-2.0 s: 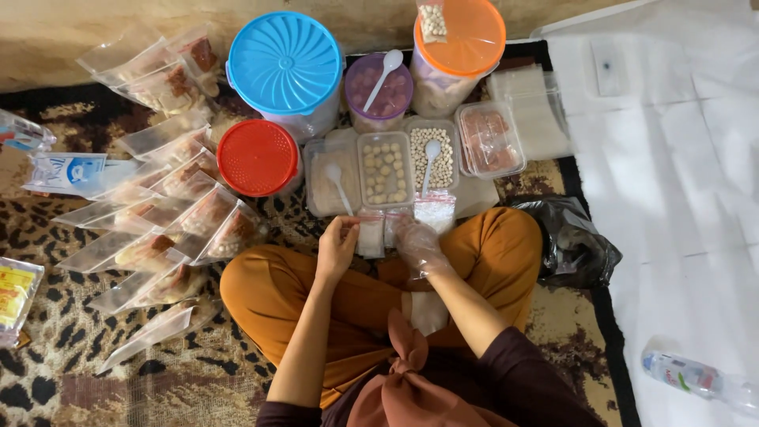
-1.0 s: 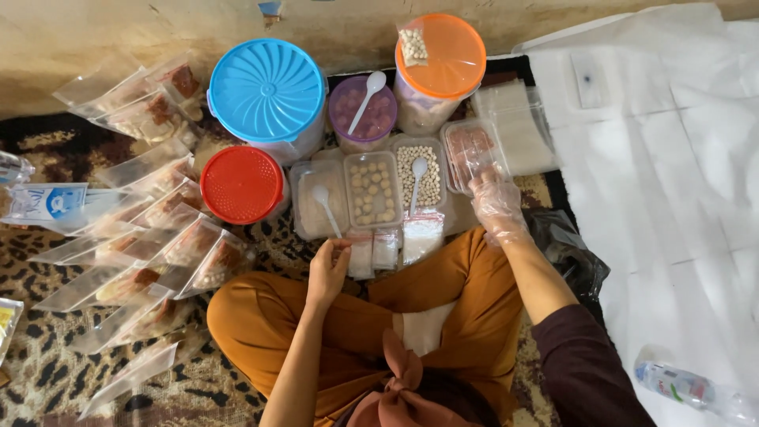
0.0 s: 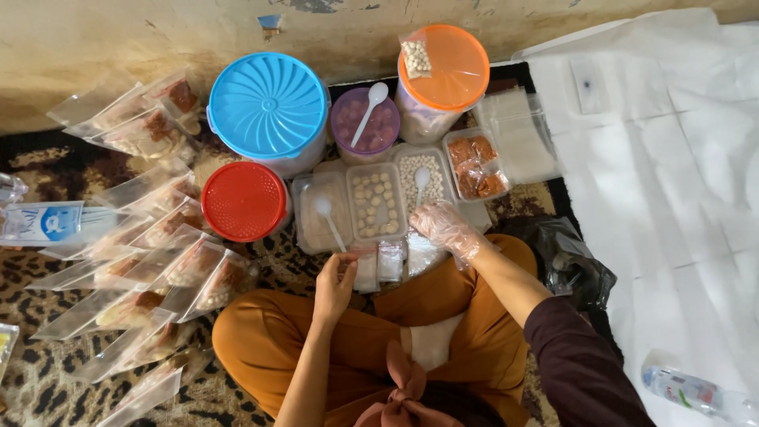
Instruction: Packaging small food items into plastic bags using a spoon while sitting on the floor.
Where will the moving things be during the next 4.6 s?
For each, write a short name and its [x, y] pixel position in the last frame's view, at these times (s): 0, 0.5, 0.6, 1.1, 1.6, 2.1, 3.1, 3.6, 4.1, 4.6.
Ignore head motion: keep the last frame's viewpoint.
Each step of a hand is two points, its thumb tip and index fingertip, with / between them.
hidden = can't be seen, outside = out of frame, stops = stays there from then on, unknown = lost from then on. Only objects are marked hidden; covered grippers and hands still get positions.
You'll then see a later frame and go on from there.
small clear zip bag: hidden hidden hidden [425, 245] [426, 248] [419, 293] [371, 294] [373, 297] [371, 299] [370, 303]
left hand: [354, 263]/[355, 260] [355, 264]/[357, 261] [355, 264]/[358, 260] [355, 269]/[357, 265] [356, 273]/[357, 268] [377, 296]/[386, 290] [376, 312]/[369, 312] [378, 321]/[376, 323] [354, 326]/[346, 320] [342, 312]/[340, 310]
right hand: [417, 224]/[419, 225] [422, 249]/[424, 247] [430, 255]/[433, 260] [429, 256]/[430, 256] [430, 247]/[433, 248] [445, 282]/[443, 284] [406, 312]/[395, 302] [385, 313]/[385, 309] [399, 305]/[402, 298] [394, 306]/[392, 300]

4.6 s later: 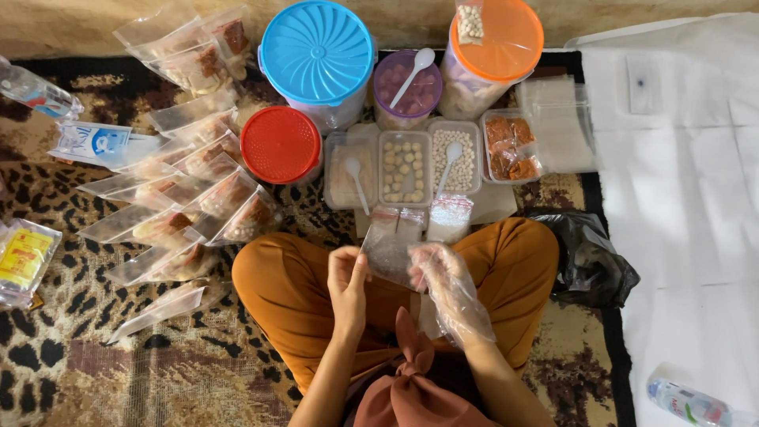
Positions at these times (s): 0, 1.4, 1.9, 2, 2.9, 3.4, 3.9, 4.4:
small clear zip bag: [390, 251] [409, 263] [408, 262] [408, 262] [405, 258] [405, 255] [402, 251] [383, 219]
left hand: [362, 256]/[360, 254] [422, 286]/[412, 237] [422, 282]/[415, 239] [422, 279]/[418, 242] [422, 275]/[417, 238] [422, 273]/[414, 233] [422, 273]/[415, 230] [398, 241]/[381, 202]
right hand: [414, 256]/[412, 252] [409, 262]/[398, 259] [403, 264]/[389, 249] [409, 265]/[402, 262] [405, 262]/[396, 258] [411, 253]/[401, 250] [394, 254]/[398, 240] [397, 231]/[388, 215]

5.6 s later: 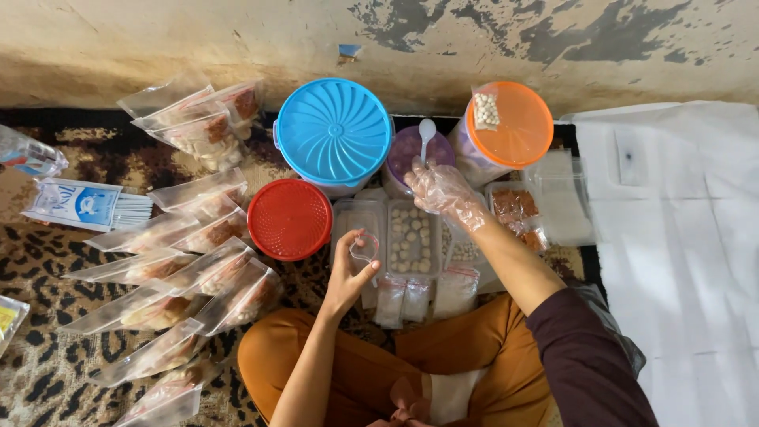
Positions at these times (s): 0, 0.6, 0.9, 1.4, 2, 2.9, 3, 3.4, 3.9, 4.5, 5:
round purple lid: [420, 154] [423, 140] [336, 145] [325, 139] stops
white plastic spoon: [425, 144] [440, 127] [328, 122] [390, 115] [426, 168] [420, 175] [427, 166] [418, 132] [422, 133] [427, 133] hidden
right hand: [419, 196]/[412, 176] [438, 160]/[442, 156] [345, 172]/[336, 164] [402, 147]/[398, 134] [444, 140]/[439, 133] [430, 164]/[438, 173] [438, 159]/[444, 165] [429, 137]/[438, 139] [418, 140]/[421, 148] [453, 136]/[453, 149] [431, 145]/[438, 153]

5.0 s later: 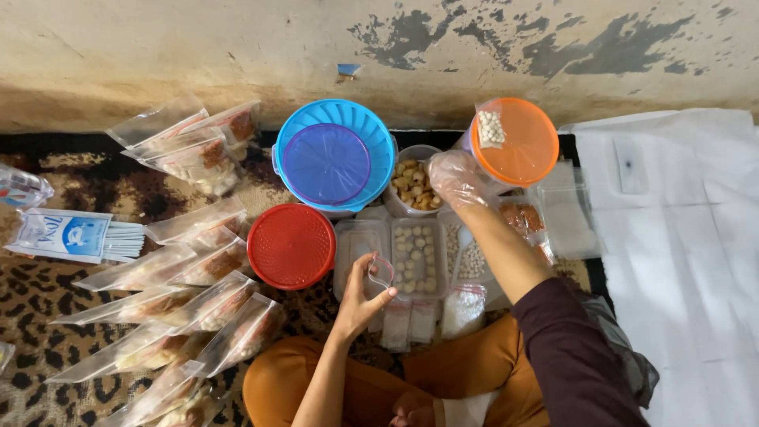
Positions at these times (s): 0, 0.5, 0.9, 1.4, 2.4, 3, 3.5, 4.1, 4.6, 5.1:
right hand: [434, 162]/[440, 169] [451, 154]/[454, 162] [428, 171]/[432, 180] [442, 156]/[451, 175] [432, 188]/[444, 187] [431, 189]/[431, 193] [437, 187]/[445, 186] [449, 188]/[448, 191] [443, 177]/[444, 182] [442, 190]/[444, 200]

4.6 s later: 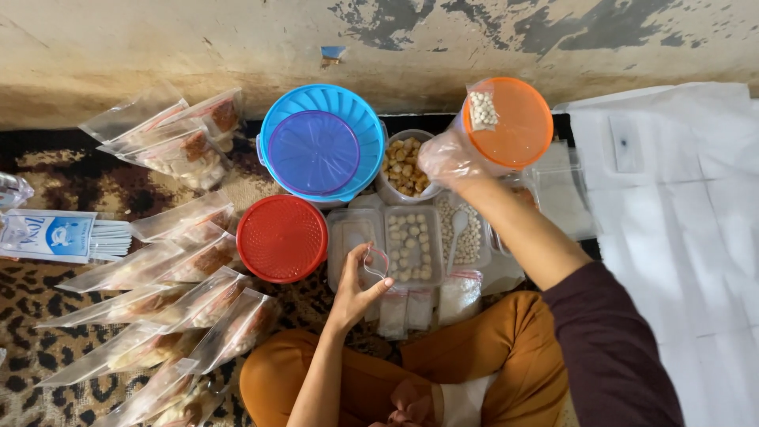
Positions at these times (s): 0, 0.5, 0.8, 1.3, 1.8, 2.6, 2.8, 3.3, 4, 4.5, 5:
white plastic spoon: [422, 185] [424, 182] [425, 180] [400, 186] [420, 170] [424, 165] [437, 148] [422, 156] [425, 159] [427, 161] [422, 186]
right hand: [433, 162]/[435, 168] [433, 176]/[435, 186] [437, 173]/[440, 179] [413, 175]/[415, 177] [433, 162]/[434, 162] [440, 166]/[441, 160] [450, 157]/[451, 154] [431, 167]/[437, 169] [426, 168]/[427, 170] [440, 161]/[442, 162] [432, 186]/[432, 185]

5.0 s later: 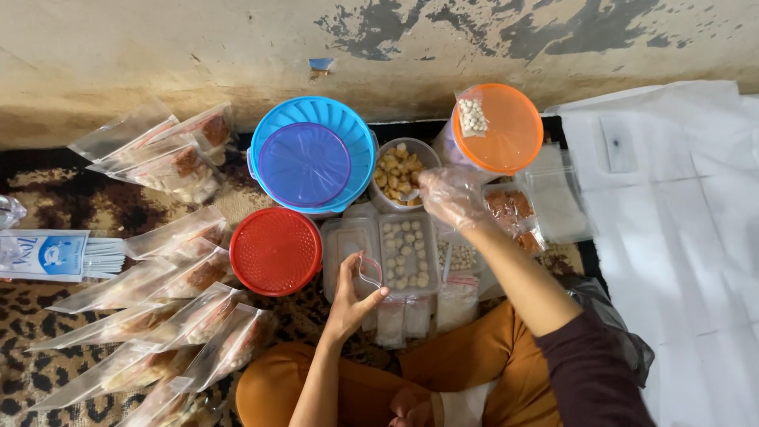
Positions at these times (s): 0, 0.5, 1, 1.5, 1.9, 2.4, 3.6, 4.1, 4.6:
white plastic spoon: [415, 193] [416, 183] [405, 172] [420, 186] [418, 187] [405, 187] [415, 192] [410, 250] [388, 276]
small clear zip bag: [369, 272] [369, 272] [369, 272] [369, 272] [369, 270] [370, 272] [370, 274] [375, 275] [382, 283]
left hand: [389, 289]/[361, 252] [391, 288]/[361, 252] [389, 288]/[360, 251] [390, 289]/[361, 251] [389, 289]/[361, 252] [389, 289]/[361, 253] [390, 291]/[363, 253] [390, 296]/[365, 258] [394, 307]/[385, 270]
right hand: [425, 192]/[425, 191] [424, 194]/[422, 188] [414, 186]/[413, 187] [431, 189]/[428, 189] [432, 194]/[423, 195] [413, 194]/[411, 198] [419, 201]/[414, 195] [431, 256]/[423, 253] [393, 283]/[388, 263]

